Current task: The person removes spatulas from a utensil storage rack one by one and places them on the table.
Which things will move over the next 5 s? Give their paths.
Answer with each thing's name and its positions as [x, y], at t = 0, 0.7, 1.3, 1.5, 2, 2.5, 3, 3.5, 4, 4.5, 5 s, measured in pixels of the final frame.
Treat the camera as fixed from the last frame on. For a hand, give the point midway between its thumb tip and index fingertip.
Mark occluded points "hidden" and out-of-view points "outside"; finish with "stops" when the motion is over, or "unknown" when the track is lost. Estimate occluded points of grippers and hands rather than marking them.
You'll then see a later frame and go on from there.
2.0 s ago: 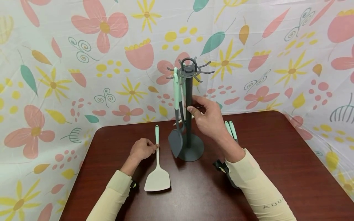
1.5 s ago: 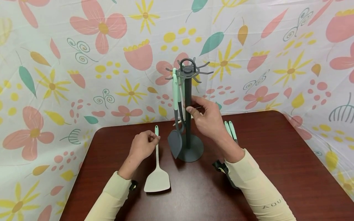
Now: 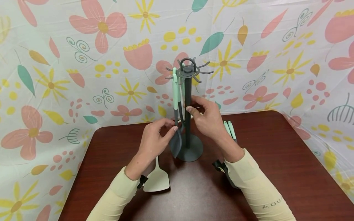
gray spatula with mint handle: [176, 119] [176, 119] [176, 119] [176, 119] [174, 119] [172, 120] [170, 121] [167, 123] [163, 125] [162, 126] [158, 130]
left hand: [182, 126] [183, 127] [183, 128] [183, 128] [181, 128] [180, 129] [178, 130] [175, 132] [172, 133] [169, 134] [165, 137]

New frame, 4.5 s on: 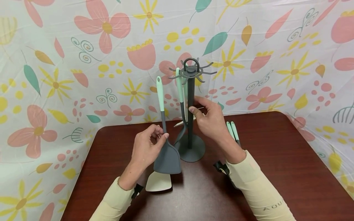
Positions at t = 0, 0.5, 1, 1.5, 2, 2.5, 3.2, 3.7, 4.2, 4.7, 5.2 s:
gray spatula with mint handle: [164, 126] [160, 130] [159, 136] [155, 142] [153, 147] [152, 152] [154, 157] stops
left hand: [172, 134] [168, 137] [165, 142] [161, 146] [159, 151] [158, 155] [159, 159] [159, 159] [159, 160] [159, 161] [157, 158]

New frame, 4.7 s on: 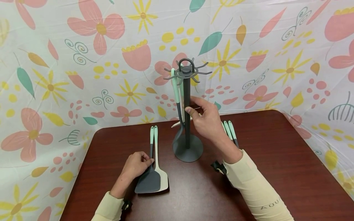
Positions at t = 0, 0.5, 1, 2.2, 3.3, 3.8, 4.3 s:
left hand: [157, 161] [155, 159] [157, 154] [166, 142] [177, 122] [182, 114] [186, 112]

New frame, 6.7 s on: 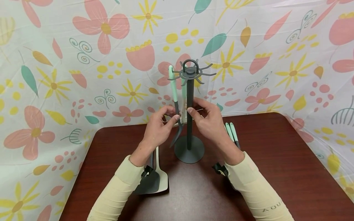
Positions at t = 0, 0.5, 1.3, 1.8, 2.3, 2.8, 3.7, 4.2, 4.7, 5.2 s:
gray spatula with mint handle: [177, 110] [175, 109] [172, 111] [170, 115] [164, 119] [160, 122] [155, 127] [151, 133] [146, 139] [144, 144]
left hand: [184, 114] [182, 115] [180, 117] [177, 121] [172, 123] [167, 126] [162, 129] [158, 134] [153, 139] [151, 143]

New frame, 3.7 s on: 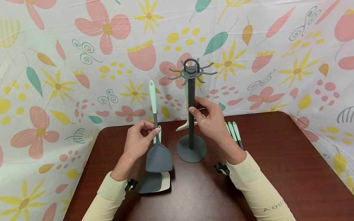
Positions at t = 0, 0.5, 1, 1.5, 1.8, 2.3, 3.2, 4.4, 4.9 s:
gray spatula with mint handle: [157, 126] [153, 132] [149, 139] [146, 144] [146, 146] [147, 152] [148, 159] stops
left hand: [164, 129] [160, 133] [155, 138] [153, 142] [152, 144] [153, 149] [154, 155] stops

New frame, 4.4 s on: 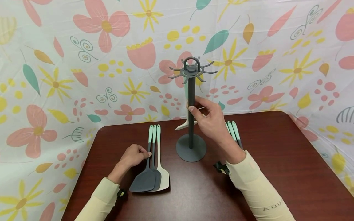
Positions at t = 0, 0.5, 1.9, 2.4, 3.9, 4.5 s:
left hand: [155, 155] [155, 155] [158, 141] [168, 131] [188, 112] [194, 112]

